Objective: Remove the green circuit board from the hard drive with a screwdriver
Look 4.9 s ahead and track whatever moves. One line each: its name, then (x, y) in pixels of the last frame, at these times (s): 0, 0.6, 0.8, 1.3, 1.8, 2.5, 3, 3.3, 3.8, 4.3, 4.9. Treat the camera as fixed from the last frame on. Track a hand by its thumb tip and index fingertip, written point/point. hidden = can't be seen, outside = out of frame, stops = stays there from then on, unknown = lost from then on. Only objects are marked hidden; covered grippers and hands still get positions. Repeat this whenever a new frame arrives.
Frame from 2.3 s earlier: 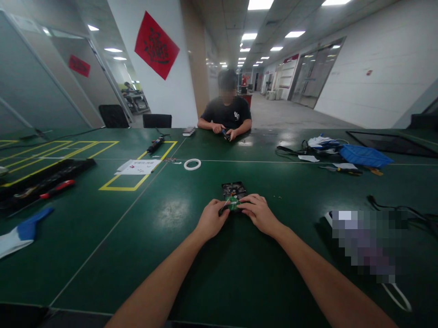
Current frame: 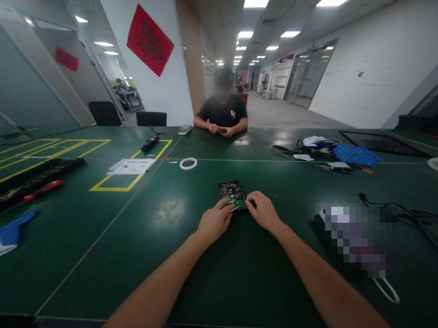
small dark green-handled screwdriver: (232, 210) (230, 210) (226, 208) (226, 200) (272, 185) (258, 189) (257, 187) (253, 186) (254, 190) (254, 187) (255, 191)
right hand: (248, 201)/(247, 202) (247, 204)/(243, 203) (251, 199)/(249, 197) (240, 209)/(238, 201) (265, 187)/(274, 174) (253, 194)/(260, 178) (256, 191)/(258, 176) (251, 189)/(252, 175) (250, 189)/(251, 174) (251, 191)/(254, 177) (251, 191)/(254, 177)

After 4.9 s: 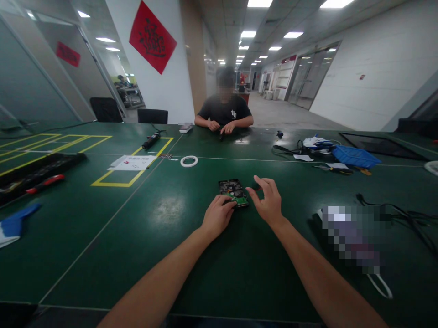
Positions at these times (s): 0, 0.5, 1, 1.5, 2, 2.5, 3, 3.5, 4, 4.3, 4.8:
black hard drive: (233, 192) (233, 192) (236, 193) (233, 199) (231, 200) (251, 216) stops
green circuit board: (239, 200) (239, 200) (235, 205) (231, 210) (222, 203) (240, 213) stops
small dark green-handled screwdriver: (256, 189) (259, 189) (283, 193) (281, 193) (281, 190) (258, 201) (252, 202) (253, 200) (252, 202) (268, 194) (260, 191)
left hand: (232, 208)/(238, 203) (233, 209)/(238, 203) (254, 205)/(240, 198) (236, 214)/(234, 202) (224, 218)/(224, 199) (235, 233)/(242, 209) stops
right hand: (252, 189)/(255, 176) (253, 188)/(260, 178) (282, 195)/(282, 194) (278, 194)/(279, 194) (277, 191)/(277, 191) (252, 201)/(253, 202) (247, 203)/(246, 204) (247, 202)/(249, 204) (247, 202)/(249, 205) (266, 182)/(261, 187) (265, 181)/(260, 188)

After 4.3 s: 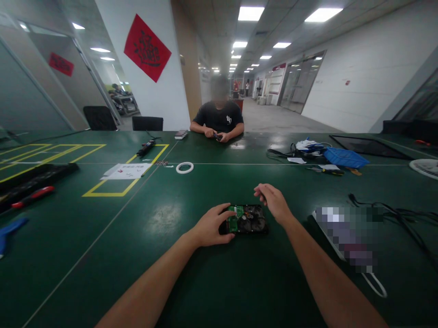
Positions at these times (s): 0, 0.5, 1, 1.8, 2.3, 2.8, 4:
small dark green-handled screwdriver: (262, 198) (253, 196) (254, 196) (256, 196) (247, 197) (250, 193) (251, 198)
left hand: (232, 237)/(236, 213) (231, 237)/(236, 213) (231, 238)/(237, 213) (231, 238)/(237, 213) (231, 237)/(236, 212) (231, 235)/(236, 211) (241, 237)/(237, 211)
right hand: (259, 186)/(255, 191) (258, 186)/(253, 192) (258, 186)/(253, 193) (259, 185)/(255, 192) (249, 186)/(242, 191) (254, 182)/(246, 188) (254, 188)/(249, 190)

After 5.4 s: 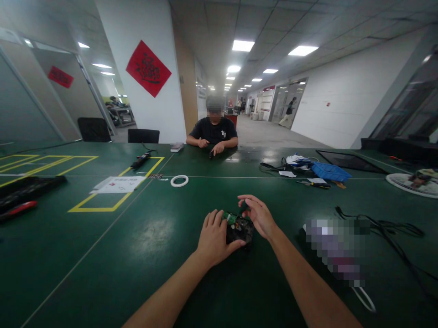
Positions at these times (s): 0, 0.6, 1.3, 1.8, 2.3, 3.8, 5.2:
black hard drive: (237, 231) (238, 230) (234, 227) (233, 227) (233, 227) (229, 225) (225, 223)
small dark green-handled screwdriver: (242, 209) (242, 210) (238, 209) (240, 206) (239, 212) (267, 209) (239, 220)
left hand: (244, 242)/(229, 221) (253, 242)/(237, 215) (241, 243)/(229, 215) (240, 243)/(228, 216) (240, 243)/(227, 216) (232, 243)/(228, 211) (226, 241)/(230, 222)
right hand: (246, 200)/(241, 196) (245, 201)/(242, 203) (242, 199)/(238, 203) (245, 198)/(239, 199) (242, 200)/(239, 204) (265, 210)/(265, 208) (237, 220)/(237, 221)

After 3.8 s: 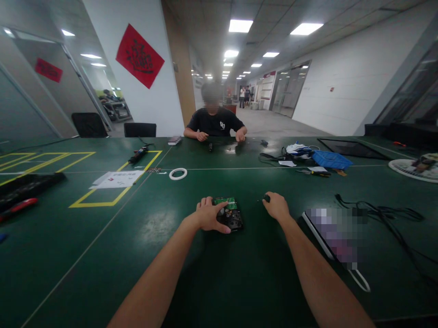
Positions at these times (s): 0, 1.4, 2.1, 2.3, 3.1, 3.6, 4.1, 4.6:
green circuit board: (226, 203) (229, 212) stops
small dark green-handled screwdriver: (266, 199) (238, 210) (239, 211) (238, 211) (247, 200) (244, 194) stops
left hand: (230, 232)/(227, 202) (225, 231)/(228, 212) stops
right hand: (264, 200)/(265, 198) (236, 211)/(236, 211) (237, 211)/(236, 211) (236, 212)/(236, 212) (242, 201)/(242, 197) (240, 197)/(242, 187) (237, 198)/(241, 186) (239, 196)/(241, 182)

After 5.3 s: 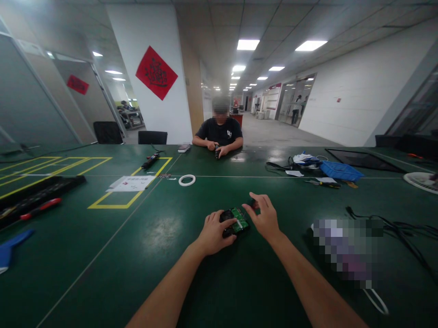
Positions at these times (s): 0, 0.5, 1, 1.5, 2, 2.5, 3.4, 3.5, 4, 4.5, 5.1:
right hand: (247, 205)/(250, 194) (250, 206)/(253, 193) (250, 205)/(253, 196) (250, 207)/(253, 198) (252, 205)/(257, 197) (249, 207)/(252, 197) (249, 206)/(252, 197) (250, 206)/(253, 197) (251, 205)/(254, 197) (250, 206)/(254, 198) (247, 206)/(250, 209)

